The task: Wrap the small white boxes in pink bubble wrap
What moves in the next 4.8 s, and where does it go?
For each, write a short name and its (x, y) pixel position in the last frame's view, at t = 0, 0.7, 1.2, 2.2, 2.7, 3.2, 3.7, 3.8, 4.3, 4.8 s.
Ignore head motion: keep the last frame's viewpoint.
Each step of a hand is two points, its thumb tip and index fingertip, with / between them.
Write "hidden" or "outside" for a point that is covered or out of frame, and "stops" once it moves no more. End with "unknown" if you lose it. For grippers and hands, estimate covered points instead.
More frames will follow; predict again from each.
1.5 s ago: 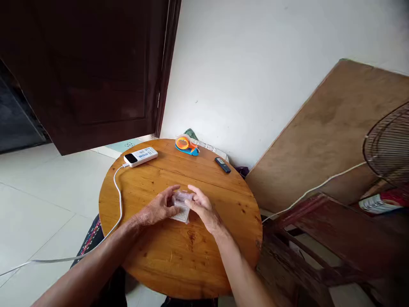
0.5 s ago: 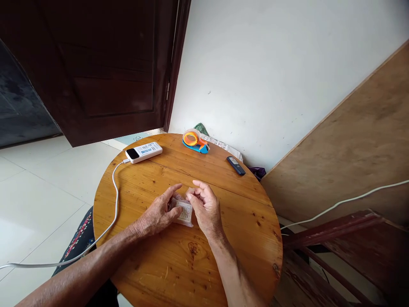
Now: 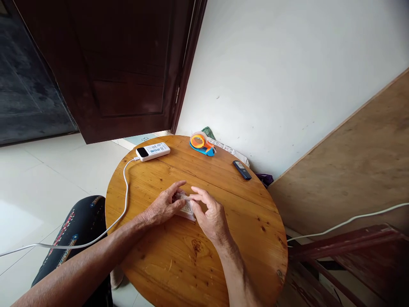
left hand: (187, 201)/(186, 183) (186, 205)/(186, 184) (188, 204)/(189, 185) (172, 192)/(177, 187) (169, 185)/(174, 181) (171, 191)/(177, 188) (176, 195)/(180, 188) (178, 197)/(181, 188) (182, 202)/(184, 189) (184, 220)/(189, 187)
right hand: (193, 200)/(190, 189) (201, 201)/(198, 185) (190, 211)/(187, 191) (205, 194)/(202, 185) (206, 195)/(203, 187) (206, 195)/(203, 190) (193, 210)/(190, 201) (193, 211)/(190, 202) (193, 198)/(191, 201) (212, 189)/(209, 192)

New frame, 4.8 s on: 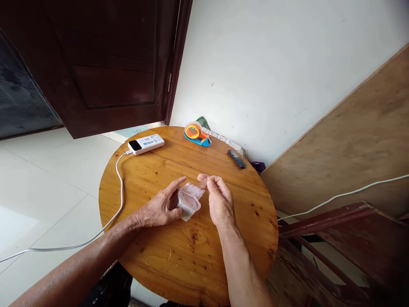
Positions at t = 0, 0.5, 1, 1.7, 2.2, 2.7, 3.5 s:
pink bubble wrap sheet: (189, 200) (186, 196) (193, 201) (186, 211) (190, 200) (190, 201) (189, 192)
left hand: (182, 211)/(185, 178) (183, 207)/(182, 173) (187, 215)/(193, 187) (179, 202)/(189, 181) (174, 185)/(179, 172) (186, 196)/(178, 184) (165, 171)/(163, 168)
right hand: (208, 179)/(206, 183) (197, 186)/(197, 177) (204, 181)/(204, 177) (189, 187)/(191, 186) (209, 179)/(208, 185) (199, 184)/(197, 188) (217, 177)/(213, 181)

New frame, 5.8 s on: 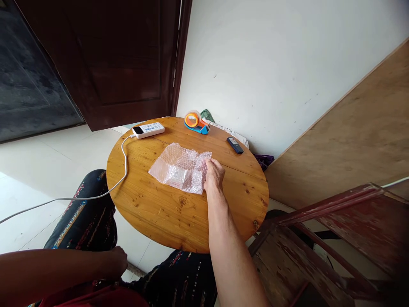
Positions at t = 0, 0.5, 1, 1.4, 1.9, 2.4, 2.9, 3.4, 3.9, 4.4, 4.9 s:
pink bubble wrap sheet: (182, 169) (181, 169) (187, 170) (183, 180) (182, 180) (181, 184) (182, 184) (185, 181) (185, 178) (184, 177) (186, 170)
left hand: (124, 287)/(118, 279) (136, 279)/(134, 291) (176, 177)/(179, 179) (167, 191)/(172, 194) (165, 177)/(169, 177) (173, 172)/(178, 171) (174, 175)/(179, 171) (176, 176)/(181, 173) (177, 173)/(181, 172) (176, 172)/(181, 170) (178, 165)/(182, 164)
right hand: (206, 158)/(205, 160) (206, 157)/(204, 160) (206, 158)/(204, 161) (205, 159)/(203, 162) (210, 160)/(209, 153) (194, 168)/(189, 165) (207, 161)/(206, 154) (200, 156)/(197, 157) (209, 154)/(207, 152) (201, 178)/(198, 172) (206, 177)/(207, 163)

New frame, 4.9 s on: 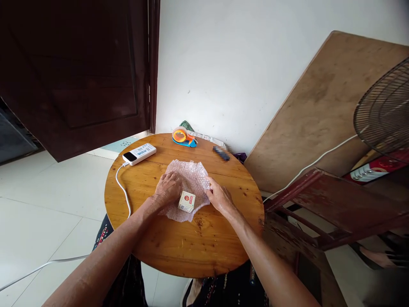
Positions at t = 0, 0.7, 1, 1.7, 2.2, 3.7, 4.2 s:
pink bubble wrap sheet: (187, 188) (185, 190) (183, 192) (185, 195) (182, 193) (178, 193) (185, 195)
small white box with red logo: (187, 202) (187, 202) (188, 201) (231, 199) (233, 195) (180, 202) (196, 187)
left hand: (179, 185)/(181, 182) (186, 211)/(179, 181) (187, 218)/(179, 183) (187, 218)/(183, 189) (189, 222)/(184, 201) (206, 220)/(204, 201) (196, 216)/(195, 196)
right hand: (207, 190)/(204, 177) (212, 199)/(206, 193) (191, 203)/(187, 190) (221, 198)/(218, 185) (194, 188)/(191, 181) (183, 202)/(182, 194) (195, 187)/(194, 184)

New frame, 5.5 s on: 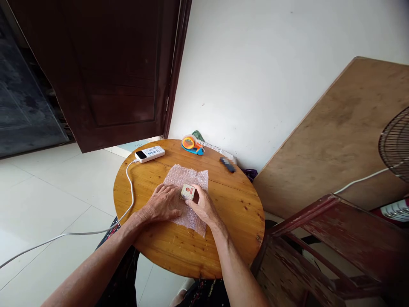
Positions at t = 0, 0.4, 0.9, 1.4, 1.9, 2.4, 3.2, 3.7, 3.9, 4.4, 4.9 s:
pink bubble wrap sheet: (185, 197) (185, 186) (189, 185) (190, 192) (189, 191) (188, 184) (184, 185) (190, 182) (194, 186) (198, 193) (195, 191)
left hand: (178, 212)/(181, 188) (167, 222)/(177, 207) (184, 189)/(185, 189) (183, 193)/(183, 195) (181, 193)/(181, 194) (183, 192)/(183, 193) (164, 192)/(162, 187) (182, 191)/(183, 193) (186, 200)/(187, 201) stops
right hand: (188, 201)/(189, 186) (192, 194)/(191, 183) (196, 195)/(196, 191) (197, 196)/(198, 198) (198, 196)/(199, 192) (191, 194)/(186, 196) (183, 202)/(182, 201) (186, 200)/(181, 189) (197, 201)/(190, 189) (205, 200)/(213, 192) (202, 197)/(205, 186)

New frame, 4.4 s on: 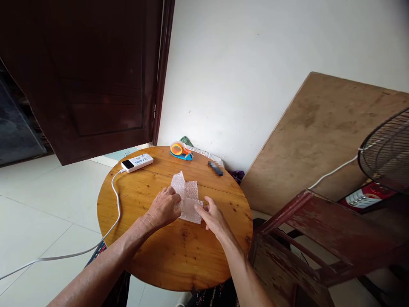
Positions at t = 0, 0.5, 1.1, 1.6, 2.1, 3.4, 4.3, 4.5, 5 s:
pink bubble wrap sheet: (187, 199) (184, 197) (178, 191) (177, 192) (178, 196) (179, 192) stops
left hand: (176, 206)/(179, 206) (177, 209)/(179, 206) (181, 210)/(180, 200) (177, 208)/(178, 194) (177, 209)/(178, 193) (176, 209)/(184, 203) (176, 209)/(184, 202) (176, 210)/(184, 202) (177, 209)/(181, 201)
right hand: (195, 205)/(202, 196) (191, 203)/(194, 191) (184, 200)/(182, 191) (184, 205)/(176, 188) (188, 192)/(186, 188) (177, 183)/(182, 184) stops

